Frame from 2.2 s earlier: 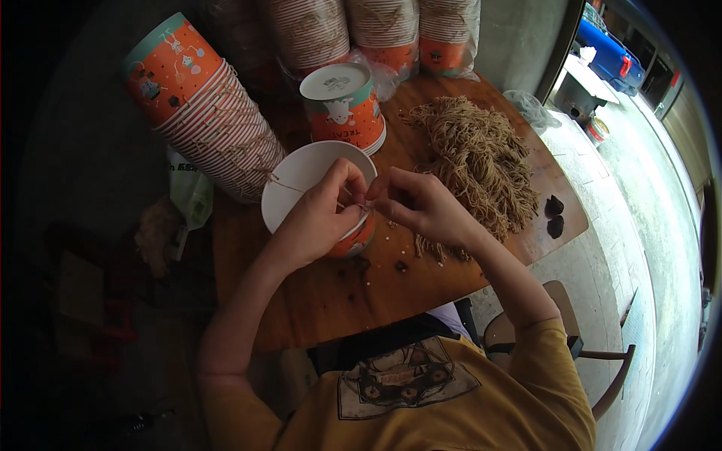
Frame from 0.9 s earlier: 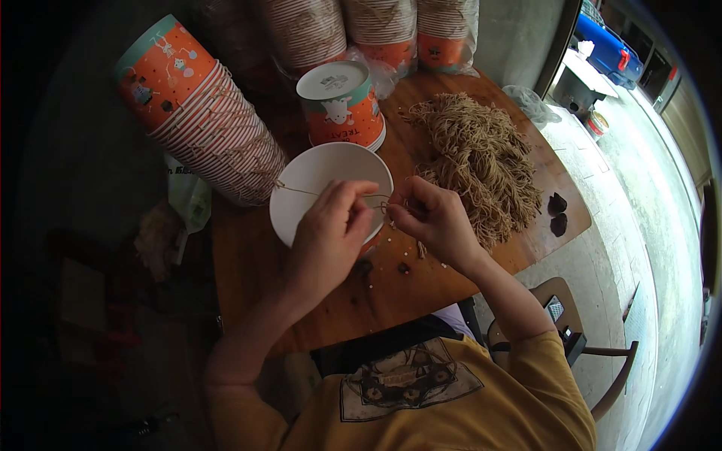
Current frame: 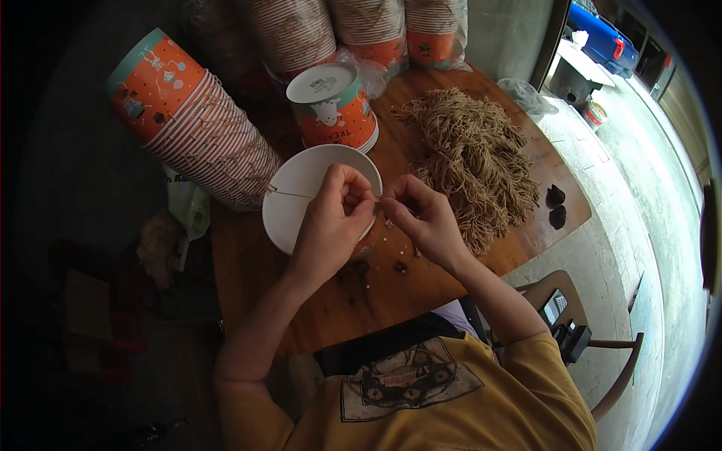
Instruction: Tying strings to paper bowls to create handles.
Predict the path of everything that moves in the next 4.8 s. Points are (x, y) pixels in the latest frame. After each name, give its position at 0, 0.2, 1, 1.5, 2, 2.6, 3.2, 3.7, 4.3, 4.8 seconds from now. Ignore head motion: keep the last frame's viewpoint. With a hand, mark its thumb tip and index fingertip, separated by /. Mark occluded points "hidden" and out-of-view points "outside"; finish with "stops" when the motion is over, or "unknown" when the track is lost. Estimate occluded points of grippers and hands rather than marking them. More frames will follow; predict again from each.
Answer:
orange paper bowl with string handle: (322, 201) (325, 201) (326, 201) (326, 202) (328, 201) (325, 202) (325, 203) (328, 202) (356, 204) (310, 225)
piece of twine: (376, 200) (376, 201) (376, 193) (377, 199) (379, 198) (381, 203) (381, 201) (379, 199) (320, 186) (344, 161)
left hand: (371, 201)/(363, 188) (370, 203)/(361, 184) (370, 195)/(358, 177) (370, 198)/(359, 180) (375, 205)/(368, 180) (374, 206)/(369, 182) (369, 204)/(363, 193) (368, 208)/(361, 195) (372, 220)/(366, 202) (325, 202)/(324, 191)
right hand: (383, 209)/(387, 206) (383, 205)/(387, 204) (392, 215)/(383, 200) (388, 205)/(384, 205) (384, 207)/(389, 204) (394, 195)/(395, 204) (405, 189)/(400, 193) (400, 214)/(394, 196) (382, 214)/(381, 203) (356, 122)/(338, 121)

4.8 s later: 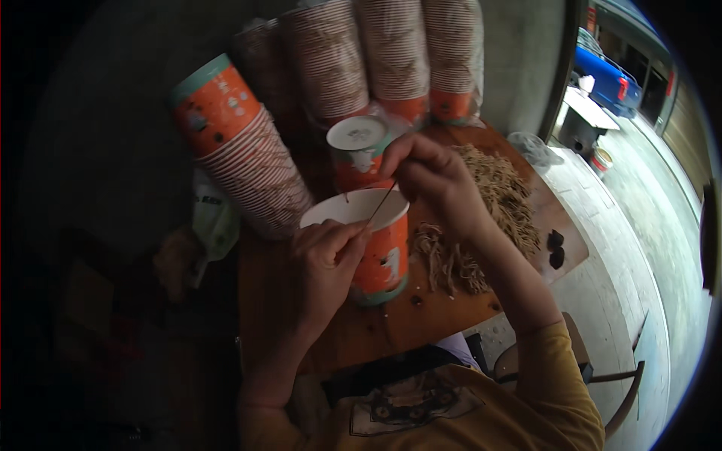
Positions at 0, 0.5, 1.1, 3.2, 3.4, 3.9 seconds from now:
orange paper bowl with string handle: (363, 242) (238, 124) (186, 81) (215, 102) stops
orange paper bowl: (361, 152) (361, 152) (361, 152) (389, 137) (395, 142) (394, 150)
orange paper bowl: hidden hidden hidden (329, 197) (329, 187) (363, 193)
orange paper bowl: hidden hidden hidden (297, 242) (279, 202) (319, 192)
orange paper bowl: hidden hidden hidden (304, 239) (289, 202) (348, 187)
left hand: (363, 233)/(363, 223) (162, 65)/(187, 55) (174, 73)/(139, 61) (273, 222)/(281, 208) (285, 209)/(295, 213) (346, 206)/(339, 214)
right hand: (399, 170)/(386, 167) (299, 60)/(290, 42) (262, 49)/(269, 57) (428, 140)/(398, 145) (419, 156)/(398, 161) (422, 166)/(405, 180)

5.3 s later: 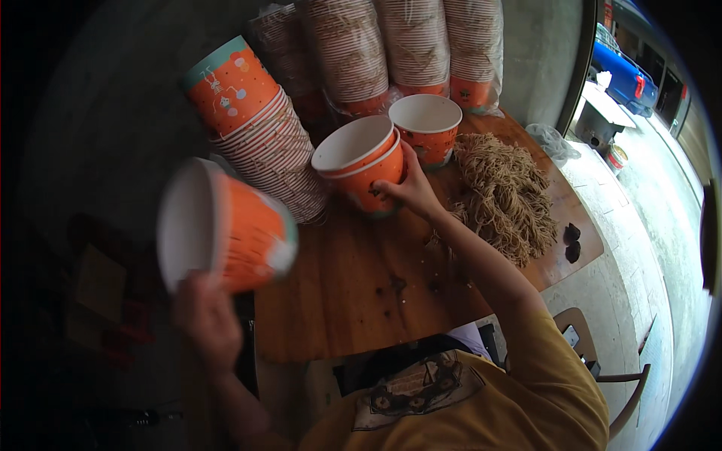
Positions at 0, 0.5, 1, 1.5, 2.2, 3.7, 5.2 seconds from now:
orange paper bowl: (370, 183) (366, 177) (361, 168) (359, 148) stops
orange paper bowl: (223, 229) (285, 245) (293, 228) stops
orange paper bowl: (355, 152) (354, 149) (341, 101) (397, 254) (380, 231) stops
piece of twine: hidden hidden hidden hidden (470, 237) (464, 264) (397, 285)
left hand: (218, 285)/(217, 280) (328, 229)/(314, 206) (325, 112)/(320, 122) (425, 310)/(412, 307) (452, 282)/(461, 265) (454, 271)/(456, 277) (398, 287)/(401, 259)
right hand: (376, 184)/(395, 140) (371, 184)/(396, 141) (359, 186)/(389, 142) (444, 197)/(442, 192) (485, 221)/(483, 218) (467, 272)/(466, 279) (411, 270)/(402, 283)

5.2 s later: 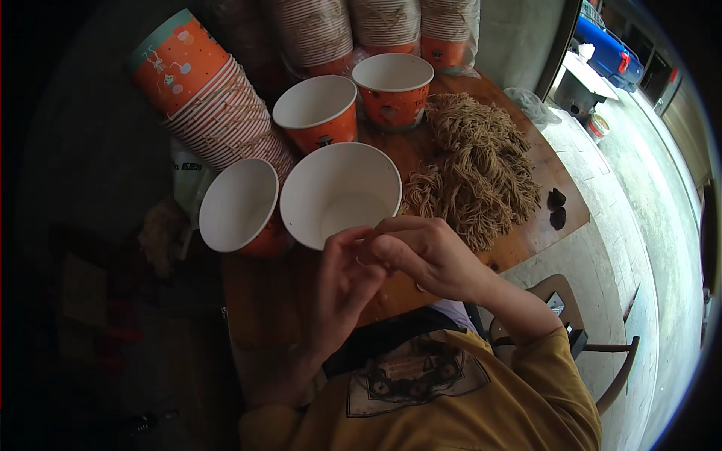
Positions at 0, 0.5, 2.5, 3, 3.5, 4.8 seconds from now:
orange paper bowl: (341, 197) (341, 197) (341, 197) (338, 197) (344, 206) (355, 209)
piece of twine: (365, 259) (437, 253) (513, 184) (415, 184) (392, 196) (411, 209)
left hand: (366, 262)/(370, 229) (399, 247)/(398, 205) (398, 134)/(388, 132) (397, 193)/(379, 178) (368, 229)/(366, 192) (395, 205)/(394, 205)
right hand: (380, 242)/(372, 257) (425, 196)/(398, 232) (671, 128)/(660, 132) (449, 174)/(450, 178) (398, 207)/(404, 208) (420, 213)/(422, 208)

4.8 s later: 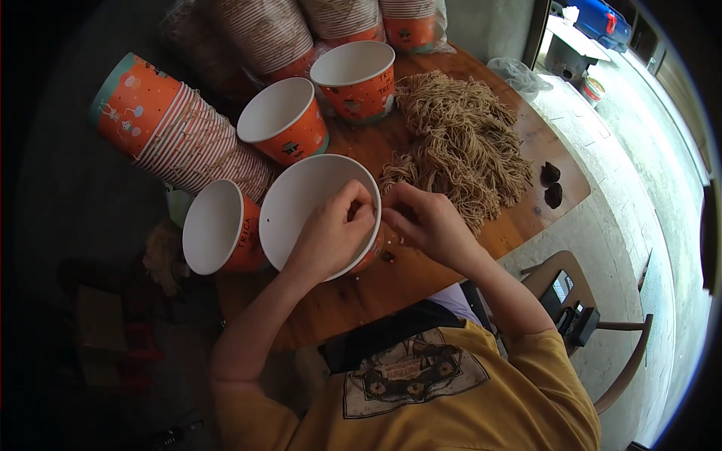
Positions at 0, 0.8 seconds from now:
orange paper bowl: (322, 218) (337, 214)
piece of twine: (380, 210) (383, 181)
left hand: (363, 208)/(363, 207) (389, 184)/(397, 183)
right hand: (389, 214)/(391, 207) (366, 166)/(363, 161)

